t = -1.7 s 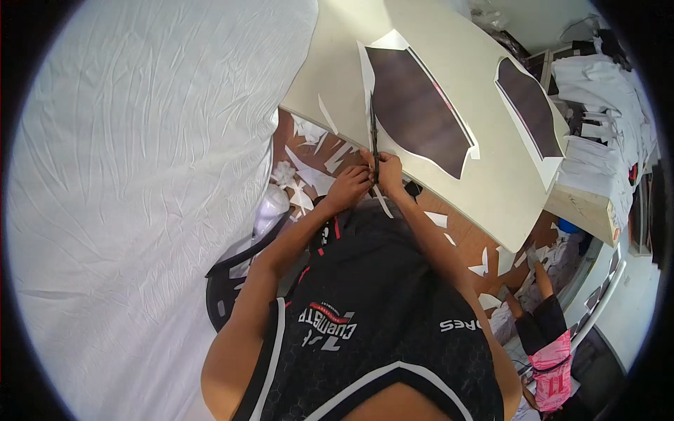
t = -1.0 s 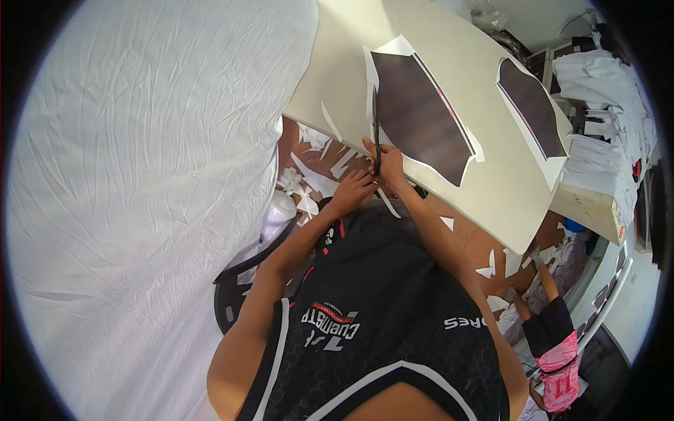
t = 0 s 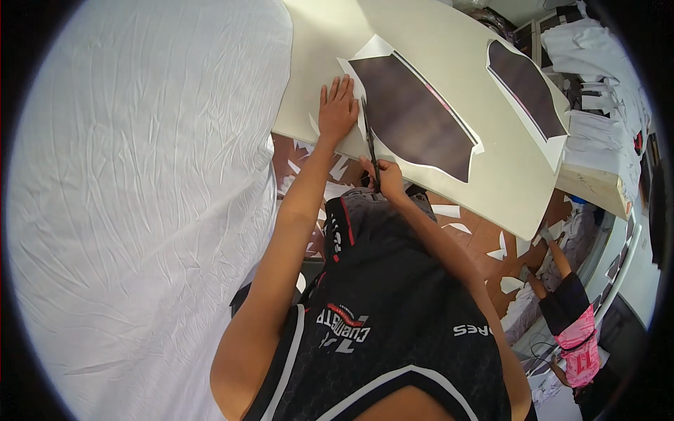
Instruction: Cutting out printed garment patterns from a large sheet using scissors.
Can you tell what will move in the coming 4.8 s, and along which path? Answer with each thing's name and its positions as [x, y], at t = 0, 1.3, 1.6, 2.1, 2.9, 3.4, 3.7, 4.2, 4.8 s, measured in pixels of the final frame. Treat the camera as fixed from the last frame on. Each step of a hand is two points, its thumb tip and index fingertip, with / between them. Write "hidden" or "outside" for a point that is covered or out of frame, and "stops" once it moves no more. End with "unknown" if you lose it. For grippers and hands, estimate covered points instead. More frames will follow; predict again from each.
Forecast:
large black scissors: [372, 147] [373, 149] [373, 147] [372, 144] [371, 138] [375, 134] [375, 125] [375, 119] [369, 112]
dark printed sleeve piece: [413, 114] [414, 114] [412, 113] [412, 113] [412, 113] [410, 112] [406, 112] [401, 107] [397, 100]
right hand: [360, 158]/[372, 176] [363, 160]/[368, 175] [363, 160]/[372, 177] [363, 157]/[370, 174] [365, 147]/[371, 166] [365, 142]/[374, 157] [366, 136]/[382, 152] [363, 127]/[376, 140] [359, 117]/[375, 134]

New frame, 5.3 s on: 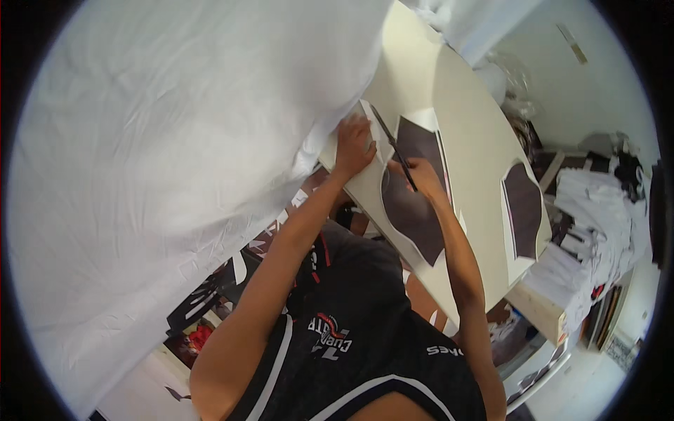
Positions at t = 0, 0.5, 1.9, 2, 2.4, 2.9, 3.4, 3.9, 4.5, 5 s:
large black scissors: [396, 151] [364, 184] [386, 231] [386, 224] [383, 217] [386, 213] [391, 202] [400, 191] [467, 203] [487, 182]
dark printed sleeve piece: [418, 189] [418, 189] [462, 171] [462, 172] [460, 168] [457, 167] [457, 168] [453, 165] [455, 164] [439, 154]
large white fabric sheet: [163, 168] [89, 190] outside stops
left hand: [374, 150]/[373, 125] [228, 74]/[227, 75] [384, 169]/[387, 156] [387, 169]/[388, 157] [389, 169]/[389, 158] [389, 168]/[389, 154] [388, 167]/[389, 153] [380, 172]/[383, 157] [387, 165]/[388, 158] [382, 131]/[380, 121]
right hand: [390, 166]/[407, 177] [363, 208]/[376, 218] [375, 247]/[373, 257] [374, 237]/[369, 247] [371, 225]/[366, 239] [372, 220]/[374, 236] [377, 210]/[381, 228] [385, 203]/[394, 218] [456, 230]/[465, 224] [472, 203]/[480, 198]

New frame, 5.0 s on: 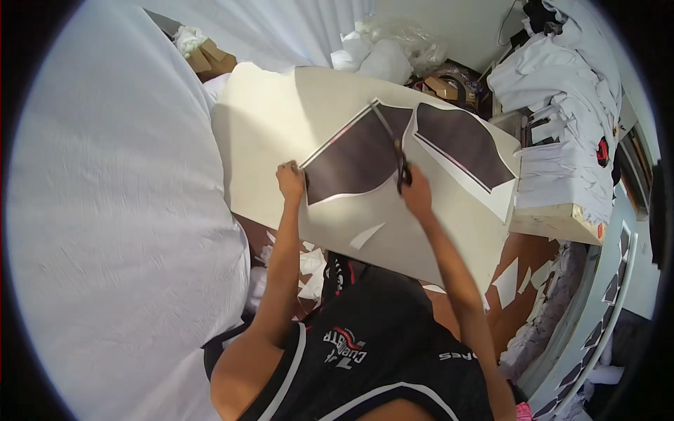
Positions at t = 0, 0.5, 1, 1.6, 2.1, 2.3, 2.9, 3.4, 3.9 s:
large black scissors: [398, 149] [385, 81] [385, 65] [375, 193] [400, 254] [428, 288] [457, 297] [443, 272] [440, 259]
dark printed sleeve piece: [356, 155] [363, 165] [339, 140] [306, 159] [311, 163] [303, 161] stops
dark printed sleeve piece: [463, 143] [463, 143] [463, 143] [463, 143] [463, 143] [463, 143] [464, 157] [458, 164] [453, 158]
left hand: [299, 168]/[293, 161] [306, 177]/[304, 175] [327, 137]/[324, 119] [281, 188]/[288, 180] [294, 188]/[294, 174] [313, 164]/[310, 156] [448, 217]/[459, 205] [423, 245]/[431, 232] [426, 243]/[433, 228]
right hand: [396, 176]/[404, 167] [388, 106]/[394, 100] [379, 94]/[382, 89] [367, 224]/[370, 220] [395, 280]/[403, 275] [409, 308]/[420, 305] [442, 314]/[444, 311] [438, 294]/[443, 299] [433, 280]/[443, 289]

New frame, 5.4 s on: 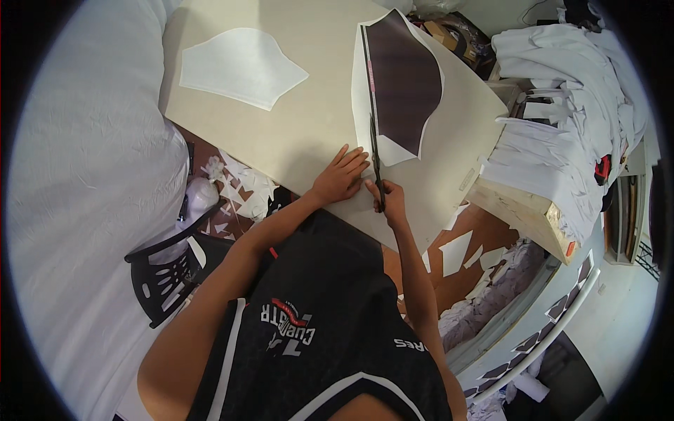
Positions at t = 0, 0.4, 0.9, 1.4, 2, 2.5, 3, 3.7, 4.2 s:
large black scissors: [376, 163] [376, 135] [370, 95] [363, 117] [401, 219] [390, 180] [391, 170] [382, 151] [409, 190]
dark printed sleeve piece: [403, 82] [401, 79] [400, 63] [411, 57] [395, 77] [393, 80] [390, 80] [388, 76] [388, 74]
long white offcut strip: hidden hidden [358, 111] [296, 154] [292, 155] [292, 155] [292, 155] [292, 155] hidden
left hand: [357, 182]/[368, 163] [357, 184]/[368, 164] [357, 182]/[367, 166] [282, 196]/[279, 191] [347, 165]/[352, 149] [355, 164]/[361, 143] [355, 167]/[361, 146] [353, 169]/[360, 151] [359, 151]/[360, 163]
right hand: [367, 182]/[375, 196] [367, 151]/[377, 168] [359, 105]/[374, 122] [357, 142]/[372, 155] [395, 243]/[403, 251] [387, 203]/[401, 211] [393, 195]/[409, 200] [386, 175]/[405, 174] [406, 213]/[417, 221]

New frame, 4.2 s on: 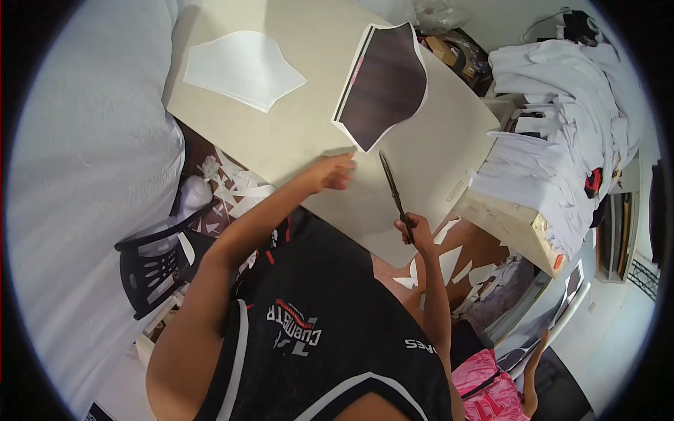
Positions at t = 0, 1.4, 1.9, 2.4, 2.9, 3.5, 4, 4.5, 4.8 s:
large black scissors: [397, 198] [360, 196] [354, 190] [356, 184] [356, 164] [354, 153] [349, 144] [349, 131] [345, 133]
dark printed sleeve piece: [383, 84] [373, 90] [373, 91] [372, 91] [362, 82] [344, 73] [332, 67] [313, 63] [308, 65]
left hand: [350, 157]/[351, 169] [337, 150]/[339, 154] [337, 151]/[340, 153] [336, 152]/[340, 155] [330, 148]/[334, 154] [300, 127]/[304, 135] [318, 145]/[314, 126] [321, 150]/[319, 134] [283, 127]/[284, 128]
right hand: [393, 220]/[403, 229] [357, 221]/[369, 228] [347, 208]/[362, 219] [349, 202]/[364, 212] [353, 184]/[369, 190] [357, 176]/[378, 178] [354, 160]/[376, 163] [356, 150]/[378, 147] [353, 152]/[376, 146]

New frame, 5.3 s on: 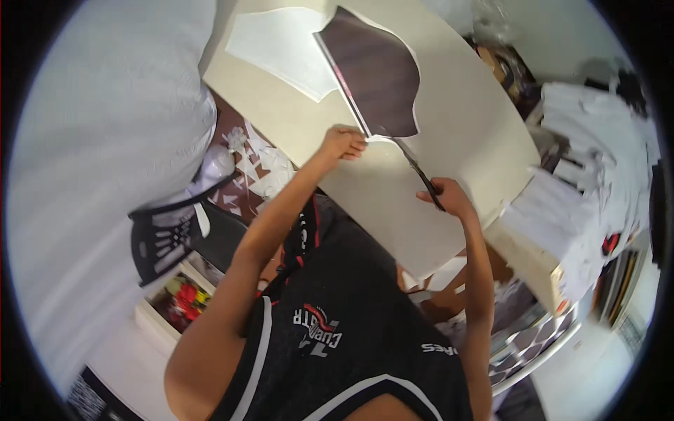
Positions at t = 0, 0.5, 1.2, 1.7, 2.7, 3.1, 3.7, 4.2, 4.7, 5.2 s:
large black scissors: [416, 168] [377, 211] [389, 210] [392, 210] [477, 193] [479, 164] [475, 164] [514, 201] [338, 34] [335, 102]
dark printed sleeve piece: [374, 74] [387, 106] [409, 122] [407, 121] [404, 118] [394, 117] [390, 117] [430, 160] [380, 127] [314, 61]
left hand: [361, 136]/[362, 138] [397, 168]/[395, 173] [401, 188]/[419, 183] [400, 190]/[416, 186] [405, 189]/[427, 180] [395, 191]/[419, 185] [400, 194]/[420, 181] [361, 201]/[362, 195] [303, 79]/[311, 80] [258, 38]/[252, 43]
right hand: [417, 196]/[436, 198] [357, 222]/[351, 232] [366, 212]/[359, 229] [370, 212]/[362, 228] [450, 191]/[448, 197] [453, 171]/[452, 175] [450, 167]/[451, 169] [475, 196]/[478, 202] [309, 61]/[317, 65] [310, 128]/[322, 139]

